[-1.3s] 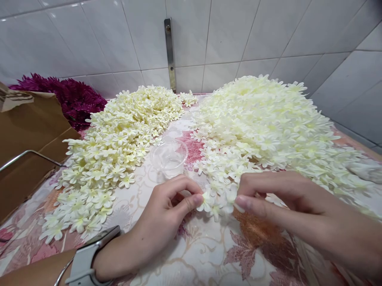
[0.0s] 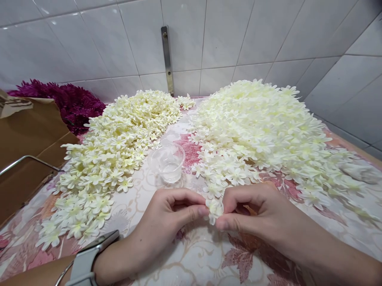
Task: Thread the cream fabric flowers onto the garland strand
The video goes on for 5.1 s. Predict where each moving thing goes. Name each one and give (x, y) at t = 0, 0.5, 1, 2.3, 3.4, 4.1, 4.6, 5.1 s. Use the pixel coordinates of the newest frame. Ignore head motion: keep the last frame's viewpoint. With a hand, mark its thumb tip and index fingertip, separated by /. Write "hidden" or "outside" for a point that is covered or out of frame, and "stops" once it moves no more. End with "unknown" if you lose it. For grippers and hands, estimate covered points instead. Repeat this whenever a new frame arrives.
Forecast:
small stack of cream fabric flowers: (214, 209) (206, 199) (210, 198) (210, 209) (210, 207) hidden hidden hidden
left hand: (212, 210)/(211, 216) (205, 197)/(202, 203) (206, 197)/(204, 204) (210, 209)/(211, 215) (209, 203)/(210, 214) (207, 203)/(208, 195) (180, 225)/(211, 217) (107, 142)/(112, 141)
right hand: (212, 213)/(228, 230) (228, 184)/(245, 196) (220, 199)/(227, 215) (215, 210)/(231, 225) (211, 203)/(219, 223) (246, 160)/(264, 181) (218, 182)/(213, 186) (247, 139)/(246, 148)

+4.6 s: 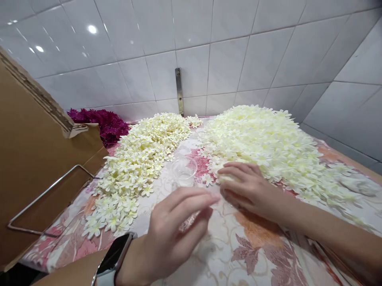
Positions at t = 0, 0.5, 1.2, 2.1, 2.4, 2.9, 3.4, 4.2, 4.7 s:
small stack of cream fabric flowers: hidden hidden (136, 155) (227, 204) (231, 200) (232, 217) hidden hidden hidden
left hand: (199, 212)/(220, 201) (140, 155)/(141, 154) (140, 157)/(136, 161) (223, 206)/(229, 205) (241, 202)/(243, 210) (247, 229)/(260, 213) (221, 207)/(224, 197) (225, 207)/(225, 200) (228, 208)/(228, 203)
right hand: (226, 188)/(222, 192) (246, 154)/(248, 161) (162, 174)/(166, 173) (228, 206)/(215, 198) (242, 204)/(227, 197) (246, 221)/(226, 215) (239, 198)/(258, 221) (239, 197)/(246, 215) (239, 196)/(252, 218)

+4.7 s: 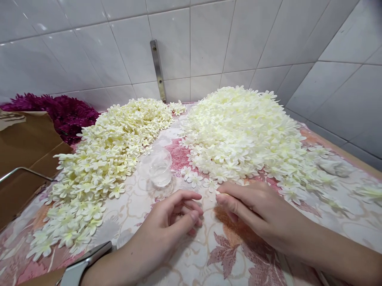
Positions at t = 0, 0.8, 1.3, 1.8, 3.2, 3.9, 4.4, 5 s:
small stack of cream fabric flowers: hidden (205, 204) (227, 197) (211, 199) (202, 205) (200, 204) (203, 205) (198, 202)
left hand: (203, 209)/(205, 201) (207, 209)/(221, 206) (201, 211)/(206, 190) (205, 211)/(211, 213) (213, 217)/(201, 216) (213, 216)/(204, 215) (212, 219)/(202, 218) (204, 208)/(198, 209)
right hand: (216, 194)/(231, 216) (218, 211)/(200, 202) (219, 192)/(234, 214) (218, 202)/(218, 221) (207, 203)/(207, 217) (206, 209)/(204, 213) (213, 206)/(202, 209) (221, 177)/(245, 189)

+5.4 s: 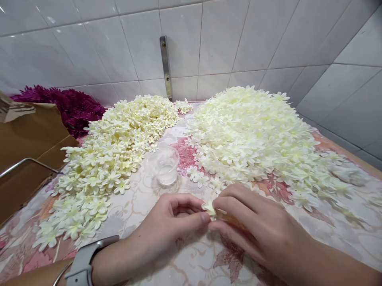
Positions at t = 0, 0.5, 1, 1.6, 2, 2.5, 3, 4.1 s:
small stack of cream fabric flowers: (209, 209) (211, 214) (216, 202) (204, 201) (206, 203) (213, 217) (214, 208) (209, 204)
left hand: (220, 216)/(213, 219) (219, 217)/(216, 221) (212, 213)/(209, 214) (214, 203)/(209, 216) (213, 208)/(209, 220) (220, 228)/(220, 231) (213, 213)/(209, 212) (208, 207)/(203, 208)
right hand: (219, 212)/(220, 218) (213, 209)/(216, 225) (219, 202)/(222, 218) (219, 213)/(213, 226) (225, 202)/(221, 199) (216, 213)/(227, 233) (215, 212)/(225, 231) (219, 208)/(225, 220)

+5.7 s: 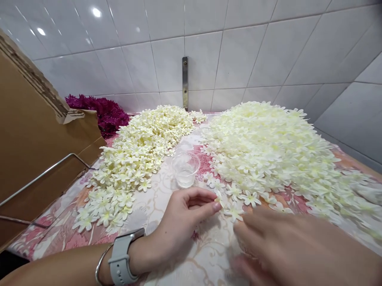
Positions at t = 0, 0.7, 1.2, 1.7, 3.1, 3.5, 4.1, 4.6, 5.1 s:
small stack of cream fabric flowers: (219, 198) (226, 212) (222, 207) (216, 201) (239, 191) (225, 203) (226, 204) stops
left hand: (228, 206)/(220, 202) (229, 213)/(227, 213) (228, 211)/(217, 204) (231, 216)/(221, 200) (230, 209)/(232, 204) (236, 205)/(241, 206) (233, 203)/(239, 216) (235, 212)/(230, 205) (231, 209)/(224, 205)
right hand: (228, 237)/(235, 237) (225, 216)/(244, 239) (176, 167)/(180, 171) (217, 200)/(225, 208) (237, 194)/(265, 219) (230, 215)/(216, 186) (237, 200)/(245, 222) (238, 208)/(229, 215) (230, 203)/(233, 217)

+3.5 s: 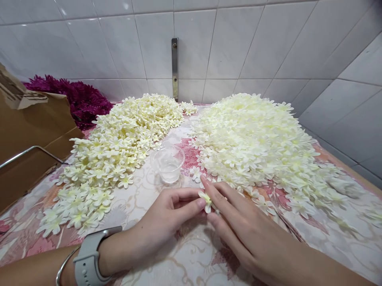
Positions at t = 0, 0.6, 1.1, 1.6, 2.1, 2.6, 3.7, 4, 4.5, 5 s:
small stack of cream fabric flowers: (207, 200) (207, 201) (208, 202) (208, 203) (210, 208) (208, 207) (204, 203) (209, 206) stops
left hand: (217, 203)/(223, 203) (214, 201)/(220, 214) (216, 210)/(212, 203) (212, 207)/(205, 203) (214, 210)/(205, 209) (215, 211)/(203, 210) (209, 199)/(202, 203) (218, 211)/(208, 207) (212, 203)/(206, 205) (217, 213)/(211, 211)
right hand: (211, 212)/(199, 183) (219, 197)/(226, 219) (219, 205)/(211, 213) (212, 200)/(214, 214) (215, 203)/(214, 219) (210, 205)/(212, 218) (226, 186)/(236, 200) (211, 210)/(219, 229) (216, 201)/(221, 222) (212, 208)/(219, 231)

